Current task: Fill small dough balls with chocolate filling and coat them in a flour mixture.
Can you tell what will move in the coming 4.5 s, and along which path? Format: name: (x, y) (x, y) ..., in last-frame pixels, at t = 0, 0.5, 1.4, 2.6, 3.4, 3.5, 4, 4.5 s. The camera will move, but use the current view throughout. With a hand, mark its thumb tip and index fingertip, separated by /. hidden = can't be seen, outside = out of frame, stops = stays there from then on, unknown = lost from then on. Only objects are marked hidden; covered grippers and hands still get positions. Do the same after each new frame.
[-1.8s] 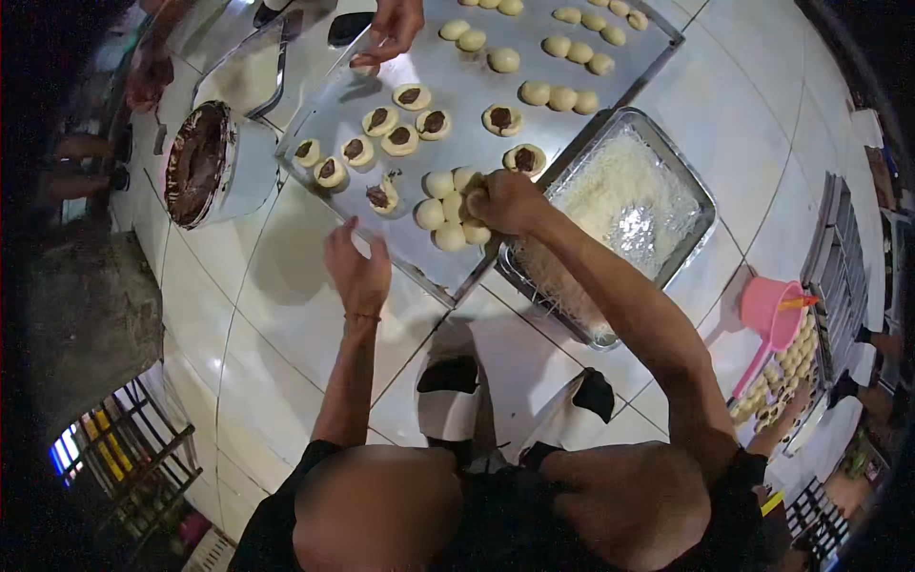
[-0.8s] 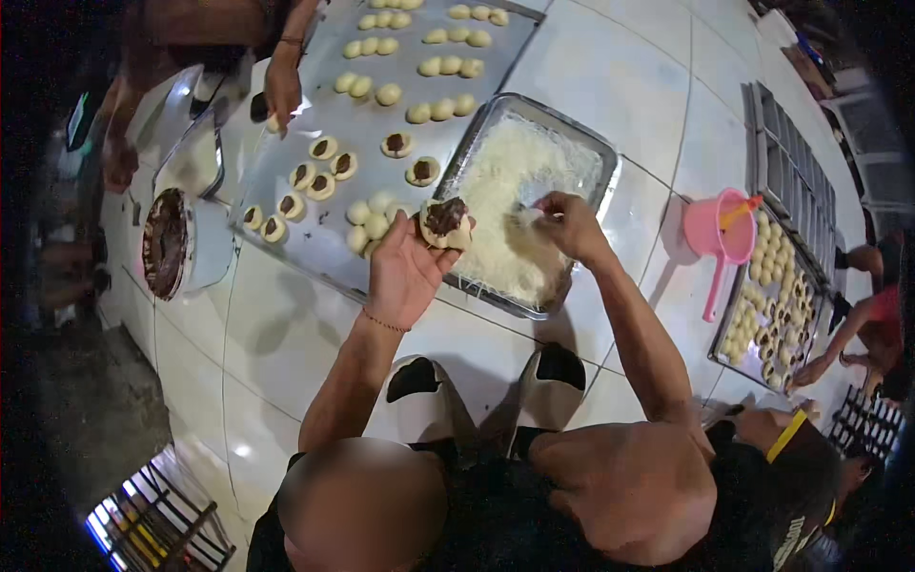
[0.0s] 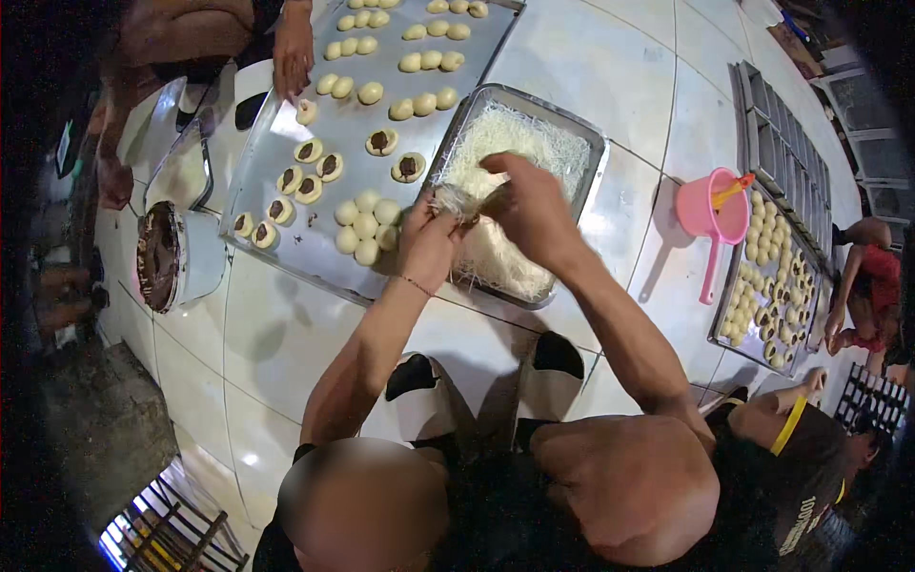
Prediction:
chocolate-filled dough piece: (452, 204) (477, 207) (447, 236) (522, 211) (414, 125) (427, 127) stops
chocolate-filled dough piece: (409, 167) (409, 167) (409, 167) (409, 167) (409, 167) (409, 167) (409, 167) (402, 146)
left hand: (452, 210)/(451, 182) (462, 222)/(464, 184) (437, 226)/(426, 184) (468, 194)/(496, 187) (414, 141)/(410, 129) (425, 141)/(422, 127) (376, 188)/(367, 175) (387, 155)/(388, 139)
right hand: (487, 197)/(486, 174) (496, 216)/(491, 199) (465, 241)/(461, 224) (521, 211)/(511, 199) (597, 243)/(576, 210) (604, 241)/(591, 214) (535, 224)/(545, 224) (538, 222)/(536, 216)

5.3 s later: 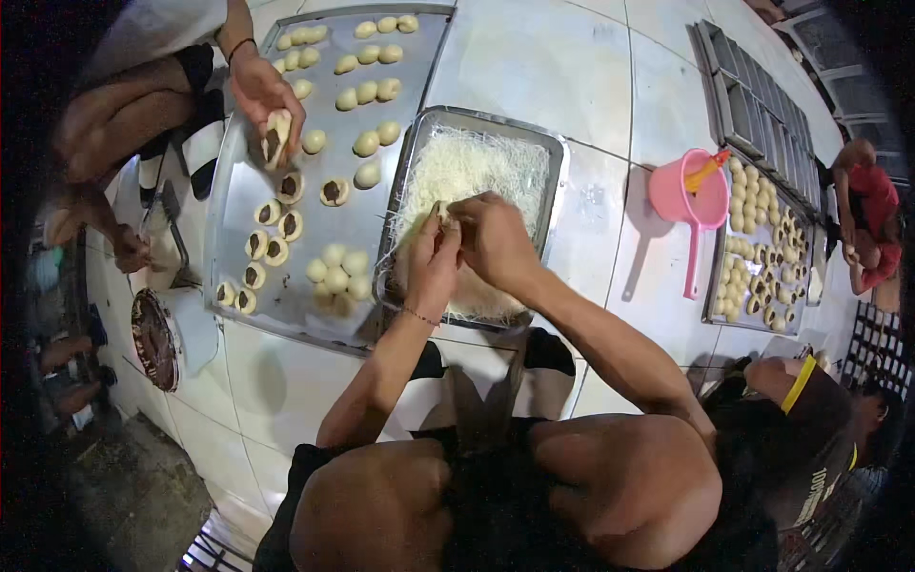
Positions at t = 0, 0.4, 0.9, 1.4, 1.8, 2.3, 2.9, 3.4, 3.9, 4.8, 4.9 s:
chocolate-filled dough piece: (446, 216) (459, 224) (447, 243) (458, 239) (460, 239) (438, 278) (364, 197) stops
chocolate-filled dough piece: (335, 192) (335, 192) (335, 192) (335, 192) (335, 192) (335, 192) (335, 192) (321, 174) (445, 224) (441, 229) (448, 241)
left hand: (449, 226)/(455, 208) (455, 237)/(457, 206) (430, 240)/(410, 198) (439, 241)/(428, 203) (434, 243)/(443, 220) (415, 257)/(436, 252) (356, 218)/(337, 212) (305, 192)/(305, 173) (415, 233)/(439, 216) (424, 240)/(415, 194) (417, 244)/(402, 200)
right hand: (460, 235)/(455, 209) (480, 255)/(471, 230) (470, 259)/(461, 245) (477, 242)/(473, 232) (480, 243)/(471, 226) (458, 273)/(437, 254) (491, 198)/(482, 183) (513, 210)/(501, 198) (466, 235)/(464, 214) (465, 247)/(457, 228) (463, 255)/(453, 237)

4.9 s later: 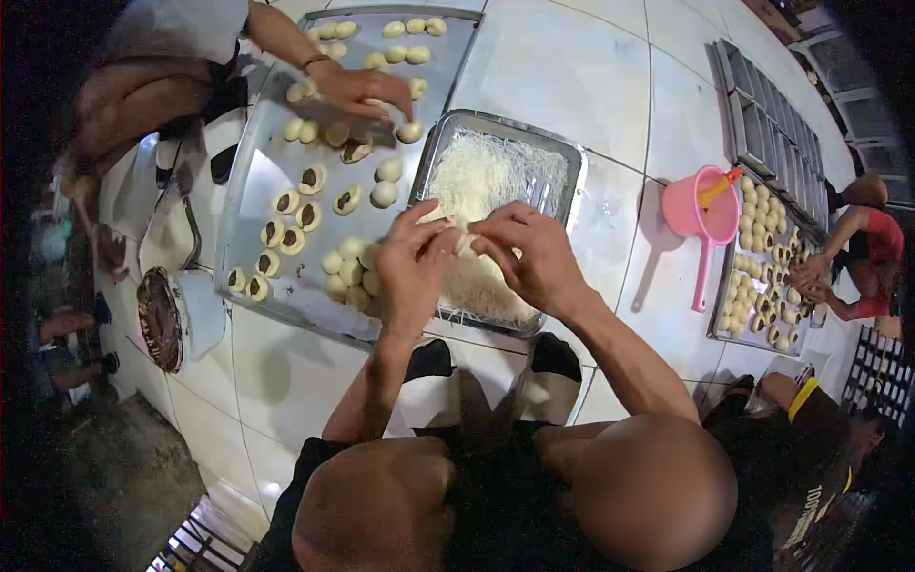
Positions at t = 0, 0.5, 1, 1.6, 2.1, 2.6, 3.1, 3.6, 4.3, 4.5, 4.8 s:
chocolate-filled dough piece: (466, 240) (472, 238) (463, 253) (294, 281) (351, 184) (365, 179) stops
chocolate-filled dough piece: (347, 199) (347, 199) (347, 199) (343, 200) (440, 134) (417, 242) (418, 243) (454, 227) (451, 236) stops
left hand: (435, 242)/(422, 198) (456, 241)/(458, 208) (449, 246)/(458, 226) (300, 284)/(299, 271) (366, 188)/(350, 167) (353, 222)/(418, 212) (370, 224)/(414, 215) (432, 221)/(452, 207) (441, 254)/(453, 224) (453, 246)/(459, 199) (439, 238)/(418, 203)
right hand: (480, 255)/(471, 237) (488, 238)/(485, 230) (476, 244)/(469, 234) (354, 193)/(354, 177) (457, 147)/(455, 136) (459, 227)/(443, 212) (526, 207)/(523, 194) (478, 237)/(472, 220) (470, 246)/(461, 224) stops

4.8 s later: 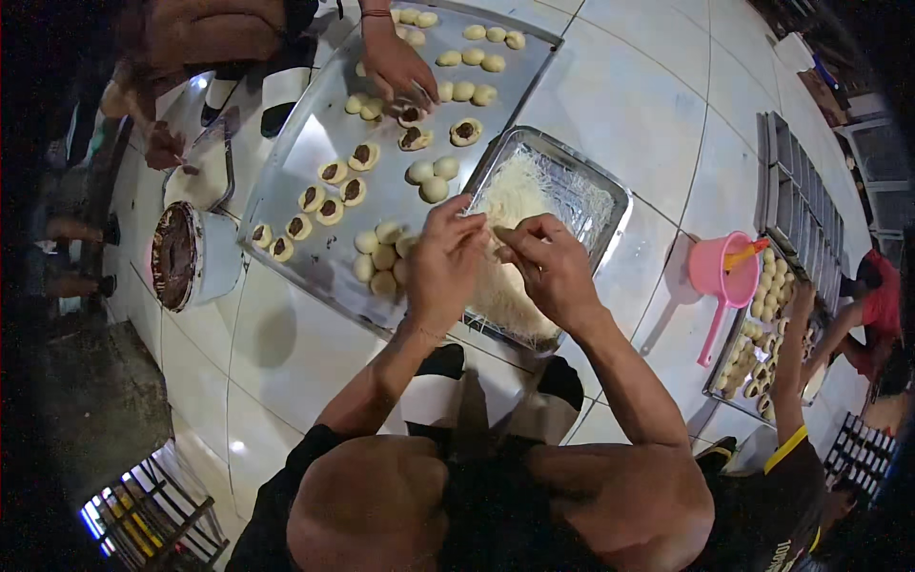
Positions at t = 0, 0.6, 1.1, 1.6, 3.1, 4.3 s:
chocolate-filled dough piece: (493, 240) (496, 238) (492, 253) (436, 219) (402, 175) (402, 175)
chocolate-filled dough piece: (415, 139) (415, 139) (415, 139) (415, 139) (357, 126) (505, 240)
left hand: (482, 244)/(468, 206) (487, 241)/(481, 207) (481, 246)/(491, 227) (437, 225)/(449, 215) (342, 137)/(345, 123) (493, 250)/(497, 215)
right hand: (504, 260)/(503, 239) (505, 246)/(509, 233) (499, 253)/(499, 242) (476, 251)/(470, 229) (556, 255)/(554, 246) (519, 260)/(517, 236)

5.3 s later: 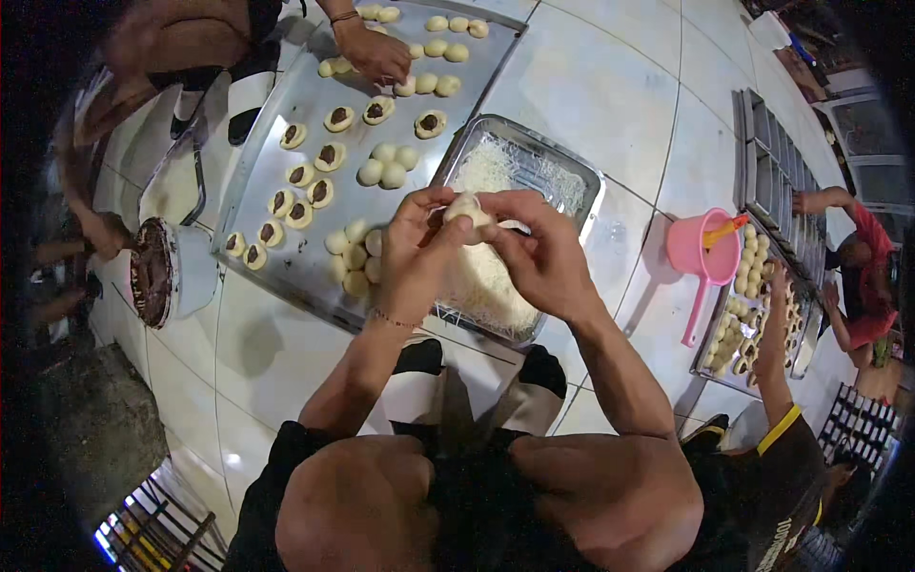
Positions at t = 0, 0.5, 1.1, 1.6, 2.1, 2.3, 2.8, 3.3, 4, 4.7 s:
chocolate-filled dough piece: (467, 217) (464, 222) (425, 257) (382, 188) (368, 148) stops
chocolate-filled dough piece: (430, 123) (430, 123) (430, 123) (430, 123) (430, 123) (430, 123) (419, 114) (472, 226) (485, 219) (469, 215)
left hand: (454, 223)/(444, 181) (455, 228)/(457, 197) (420, 243)/(445, 239) (384, 200)/(356, 171) (371, 169)/(358, 132) (393, 164)/(387, 142) (419, 127)/(421, 114) (460, 228)/(468, 215) (458, 242)/(471, 196) (459, 233)/(452, 183)
right hand: (484, 237)/(479, 219) (492, 229)/(486, 219) (453, 266)/(445, 248) (443, 184)/(426, 163) (389, 181)/(383, 151) (489, 157)/(494, 137) (545, 230)/(544, 215) (511, 238)/(505, 230) (482, 235)/(482, 219) (484, 233)/(481, 220)

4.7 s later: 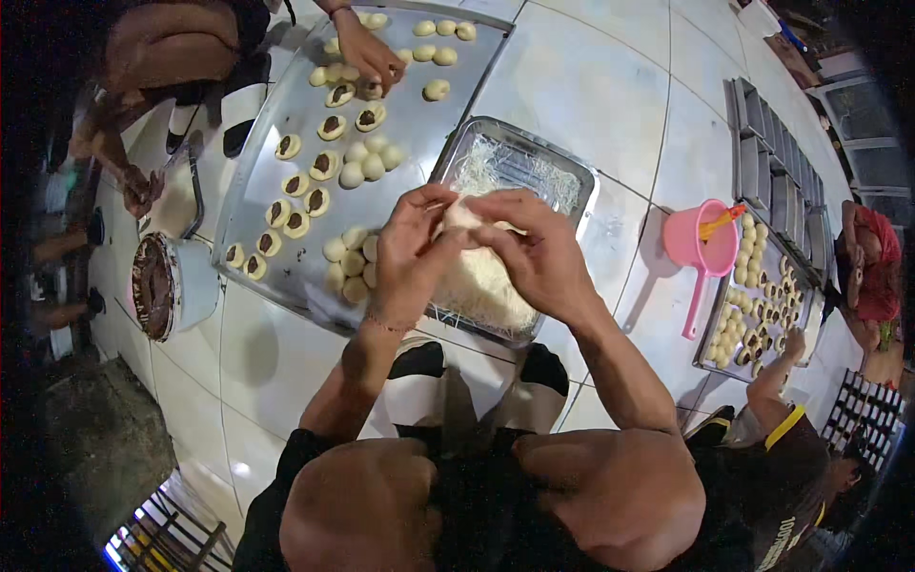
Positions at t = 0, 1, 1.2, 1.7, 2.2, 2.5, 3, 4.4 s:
chocolate-filled dough piece: (463, 217) (443, 266) (386, 213) (371, 182) stops
chocolate-filled dough piece: (325, 164) (325, 164) (325, 164) (325, 164) (319, 154) (386, 180) (470, 228) (460, 228)
left hand: (454, 236)/(445, 186) (431, 251)/(457, 247) (396, 214)/(392, 201) (349, 183)/(328, 176) (318, 155)/(314, 147) (367, 183)/(386, 165) (465, 234)/(467, 211) (449, 228)/(445, 196)
right hand: (479, 235)/(475, 221) (470, 274)/(455, 259) (465, 256)/(452, 240) (513, 227)/(510, 219) (519, 233)/(514, 222) (543, 243)/(538, 235) (501, 235)/(496, 212) (483, 236)/(479, 227)

